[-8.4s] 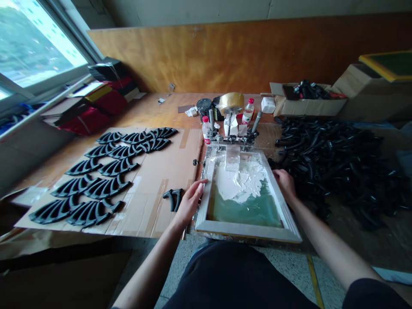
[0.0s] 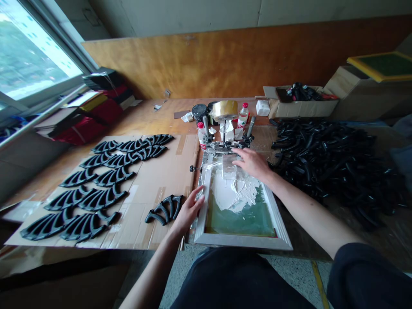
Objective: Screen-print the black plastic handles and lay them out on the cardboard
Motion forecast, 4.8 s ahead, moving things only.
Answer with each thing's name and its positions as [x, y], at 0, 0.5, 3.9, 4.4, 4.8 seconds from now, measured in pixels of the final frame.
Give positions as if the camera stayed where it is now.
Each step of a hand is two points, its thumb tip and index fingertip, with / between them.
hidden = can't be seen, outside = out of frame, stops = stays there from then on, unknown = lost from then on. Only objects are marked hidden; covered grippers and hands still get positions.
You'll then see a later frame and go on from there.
screen-printing frame with green mesh: [238, 199] [246, 156] stops
black plastic handle: hidden [230, 194] hidden hidden [225, 206]
left hand: [204, 196]/[204, 188] [193, 162]/[203, 158] unknown
right hand: [236, 161]/[234, 150] [238, 194]/[241, 192] [275, 197]/[276, 193] [275, 198]/[274, 198] [275, 196]/[268, 195]

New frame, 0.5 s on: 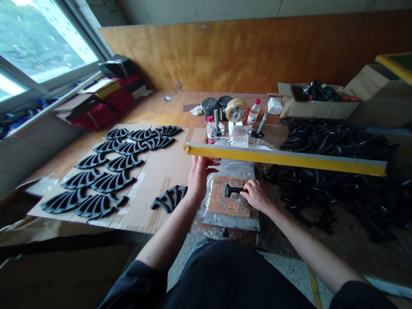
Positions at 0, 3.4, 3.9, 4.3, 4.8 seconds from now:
black plastic handle: [235, 190] hidden hidden [230, 201] [230, 201]
white tissue: hidden [278, 196] [277, 201] [275, 198] [267, 200]
clear bottle with red cap: [211, 129] hidden hidden hidden [230, 200]
right hand: [243, 191]/[246, 190] [281, 197]/[282, 194] [280, 199]/[280, 198] [283, 196]/[274, 194] [273, 196]/[265, 200]

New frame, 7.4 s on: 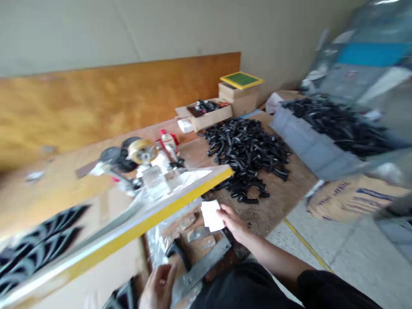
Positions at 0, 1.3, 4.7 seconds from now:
screen-printing frame with green mesh: [154, 210] [154, 210] [170, 195]
white tissue: [212, 215] [169, 262] [192, 165]
red-capped bottle of yellowish liquid: [169, 143] [169, 143] [181, 132]
right hand: [214, 212]/[213, 213] [178, 268]/[160, 274] [177, 136]/[178, 127]

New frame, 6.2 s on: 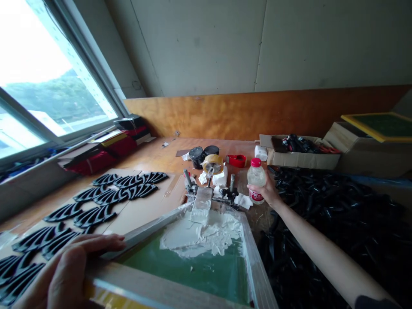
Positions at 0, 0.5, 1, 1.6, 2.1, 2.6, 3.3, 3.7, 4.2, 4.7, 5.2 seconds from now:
screen-printing frame with green mesh: hidden hidden [187, 277] outside outside outside outside outside outside outside outside
ink-covered squeegee: [202, 206] [202, 206] [202, 206] [186, 227] [205, 232] [207, 231] [188, 246] [180, 250] [187, 265] [175, 238] [164, 244]
red-capped bottle of yellowish liquid: [256, 181] [236, 168] [231, 172] stops
right hand: [250, 185]/[254, 173] [232, 171]/[235, 165] [242, 166]/[239, 161] [185, 237]/[187, 232] [203, 240]/[205, 234] [206, 240]/[209, 234] [195, 252]/[196, 246] [191, 255]/[193, 251] [204, 261]/[205, 258] [192, 237]/[194, 232] [188, 242]/[189, 234]

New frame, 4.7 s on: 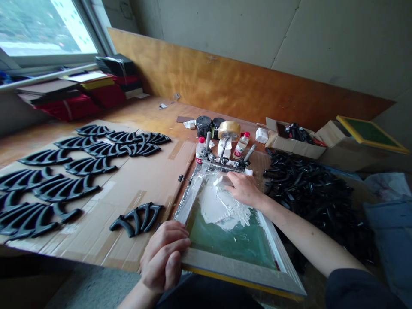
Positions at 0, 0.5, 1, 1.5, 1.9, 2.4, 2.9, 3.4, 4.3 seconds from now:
screen-printing frame with green mesh: [230, 225] [229, 225] [231, 224] [243, 213] [254, 198] [255, 198] [256, 203] [254, 208] [233, 223]
ink-covered squeegee: [223, 182] [220, 184] [224, 184] [242, 172] stops
black plastic handle: hidden hidden hidden hidden hidden [275, 230] [250, 208] [213, 221] hidden
left hand: [174, 254]/[190, 245] [176, 254]/[191, 245] [175, 253]/[191, 244] [179, 228]/[197, 220] [184, 165]/[206, 179] [184, 171]/[204, 180] [186, 170]/[204, 183] [187, 173]/[202, 184] [184, 207]/[192, 199]
right hand: [227, 186]/[228, 183] [224, 189]/[224, 184] [226, 187]/[227, 182] [253, 163]/[254, 155] [274, 230]/[268, 225] [284, 236]/[274, 229] [254, 223]/[250, 206] [223, 230]/[215, 232] [265, 201]/[263, 198]

